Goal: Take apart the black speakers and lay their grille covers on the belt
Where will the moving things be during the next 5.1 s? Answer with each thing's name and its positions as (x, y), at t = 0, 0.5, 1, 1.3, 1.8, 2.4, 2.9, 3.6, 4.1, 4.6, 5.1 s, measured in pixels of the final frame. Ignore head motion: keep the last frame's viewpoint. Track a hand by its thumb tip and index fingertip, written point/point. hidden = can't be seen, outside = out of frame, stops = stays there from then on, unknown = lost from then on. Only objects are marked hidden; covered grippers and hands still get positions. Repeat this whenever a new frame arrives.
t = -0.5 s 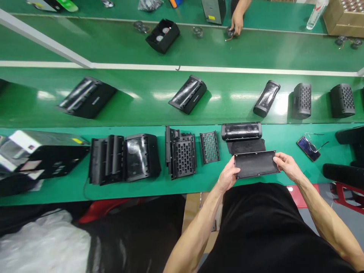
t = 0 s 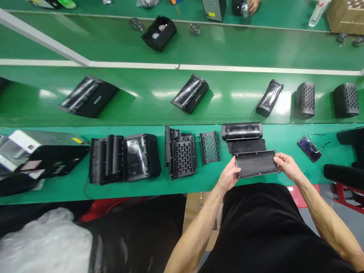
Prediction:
black cloth-lined grille cover: (257, 164) (256, 161) (257, 154) (252, 150) (216, 124) (226, 146) (228, 176) (237, 166) (253, 173) (273, 182) hidden
black speaker body: (270, 98) (270, 98) (270, 98) (270, 98) (271, 92) (285, 115) (232, 179) (239, 160) (259, 172) (275, 162) (265, 186)
left hand: (241, 170)/(245, 152) (241, 166)/(245, 151) (233, 148)/(248, 154) (246, 146)/(259, 159) (213, 135)/(240, 137) (221, 147)/(250, 137) (241, 160)/(254, 142) (243, 146)/(246, 134) (238, 158)/(236, 115) (246, 159)/(259, 148) (240, 177)/(239, 154)
right hand: (273, 157)/(275, 161) (273, 156)/(273, 160) (273, 152)/(272, 156) (267, 138)/(266, 141) (270, 98)/(273, 100) (313, 129)/(286, 116) (263, 169)/(268, 131) (261, 169)/(285, 137) (282, 171)/(289, 143) (267, 174)/(280, 135) (278, 184)/(282, 153)

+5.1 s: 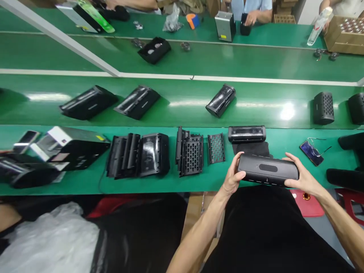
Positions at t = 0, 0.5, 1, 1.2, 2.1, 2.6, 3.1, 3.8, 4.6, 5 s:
black speaker body: (267, 169) (275, 169) (271, 160) (274, 152) (283, 116) (287, 101) stops
black perforated grille cover: (216, 148) (216, 148) (216, 148) (216, 148) (216, 150) (214, 162) (226, 170) (246, 165) (256, 166) (257, 166)
black cloth sheet: hidden hidden hidden hidden (256, 159) (254, 159) (255, 158) (255, 160) (263, 165) (257, 166)
left hand: (244, 173)/(244, 153) (245, 175)/(243, 162) (246, 167)/(244, 158) (250, 168)/(245, 154) (213, 160)/(211, 166) (207, 171)/(202, 176) (210, 173)/(210, 173) (234, 162)/(234, 160) (241, 161)/(242, 158) (245, 166)/(241, 157)
right hand: (280, 181)/(284, 153) (283, 185)/(282, 171) (277, 185)/(277, 166) (279, 185)/(279, 165) unknown

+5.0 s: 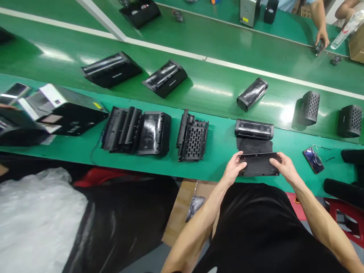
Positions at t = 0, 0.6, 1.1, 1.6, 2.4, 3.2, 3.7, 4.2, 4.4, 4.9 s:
black perforated grille cover: (259, 165) (259, 166) (259, 165) (259, 163) (259, 163) (257, 159) (226, 136) (240, 130) (252, 137) (251, 147)
black speaker body: (253, 93) (253, 93) (253, 93) (253, 93) (253, 93) (253, 93) (267, 99) (289, 107) (302, 112) (254, 149)
black cloth sheet: (259, 165) (258, 168) (257, 166) (257, 165) (257, 165) (256, 162) (227, 140) (241, 133) (252, 138) hidden
left hand: (248, 163)/(243, 152) (248, 158)/(246, 157) (247, 156)/(245, 155) (244, 156)/(244, 153) (244, 157)/(244, 153) (249, 141)/(262, 161) (213, 133)/(243, 137) (225, 131)/(253, 127) (242, 139)/(262, 130) (256, 152)/(265, 139)
right hand: (268, 159)/(270, 159) (270, 165)/(270, 163) (271, 161)/(272, 165) (274, 163)/(273, 165) (275, 162)/(274, 166) (271, 145)/(272, 149) unknown

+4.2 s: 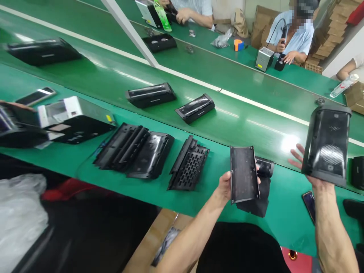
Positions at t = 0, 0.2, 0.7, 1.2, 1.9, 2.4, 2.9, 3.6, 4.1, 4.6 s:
black perforated grille cover: (244, 174) (255, 185) (250, 203) (251, 206) hidden hidden hidden hidden hidden hidden
black speaker body: (298, 167) (307, 176) (265, 206) (265, 203) (278, 209) (286, 201) (275, 215) (273, 224) (271, 234) (267, 226)
black cloth sheet: (244, 174) (255, 182) hidden hidden hidden hidden hidden hidden hidden hidden
left hand: (229, 175)/(257, 170) (244, 184)/(265, 173) (257, 202)/(267, 186) (261, 200)/(264, 177) (256, 192)/(257, 153) (251, 196)/(255, 166) (244, 206)/(245, 175) (245, 219)/(244, 193) (248, 236)/(244, 203) (246, 219)/(244, 195)

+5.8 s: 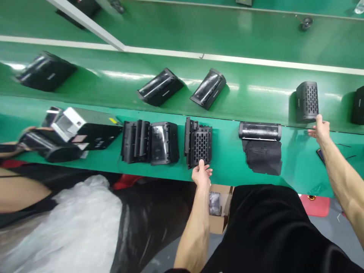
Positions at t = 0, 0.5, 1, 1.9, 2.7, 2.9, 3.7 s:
black perforated grille cover: (311, 100) (328, 110) stops
black speaker body: (307, 102) (323, 112) stops
black perforated grille cover: (201, 146) (200, 164) (239, 166) (262, 162) (265, 167) stops
black cloth sheet: (263, 157) (262, 162) (274, 189) (275, 172) (274, 179) (274, 178) (272, 173)
left hand: (202, 158)/(201, 166) (200, 177)/(197, 173) (229, 173)/(227, 168) (256, 163)/(251, 155) (252, 164)/(252, 156) (252, 163)/(252, 156) (251, 160)/(253, 155)
right hand: (320, 114)/(313, 121) (283, 168)/(286, 170) (282, 171)/(287, 175) (281, 162)/(285, 161) (284, 165)/(287, 170) stops

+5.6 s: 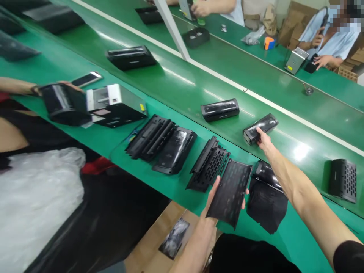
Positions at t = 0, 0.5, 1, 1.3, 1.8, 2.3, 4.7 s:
black perforated grille cover: (230, 192) (247, 178) (271, 188) (273, 190) (276, 186) hidden (328, 160)
black speaker body: (260, 129) (316, 158) (297, 213) (293, 214) (294, 204) (294, 216) (324, 160)
black cloth sheet: (230, 192) (248, 187) hidden hidden hidden hidden hidden
left hand: (220, 174)/(246, 189) (231, 179)/(261, 176) (273, 207)/(288, 197) (276, 214)/(289, 201) (286, 215)/(288, 189) (277, 221)/(280, 175) (213, 181)/(214, 186)
right hand: (256, 125)/(255, 128) (341, 176)/(314, 158) (302, 239)/(313, 189) (299, 244)/(307, 192) (306, 253)/(330, 212) (313, 256)/(320, 223) (316, 186)/(313, 190)

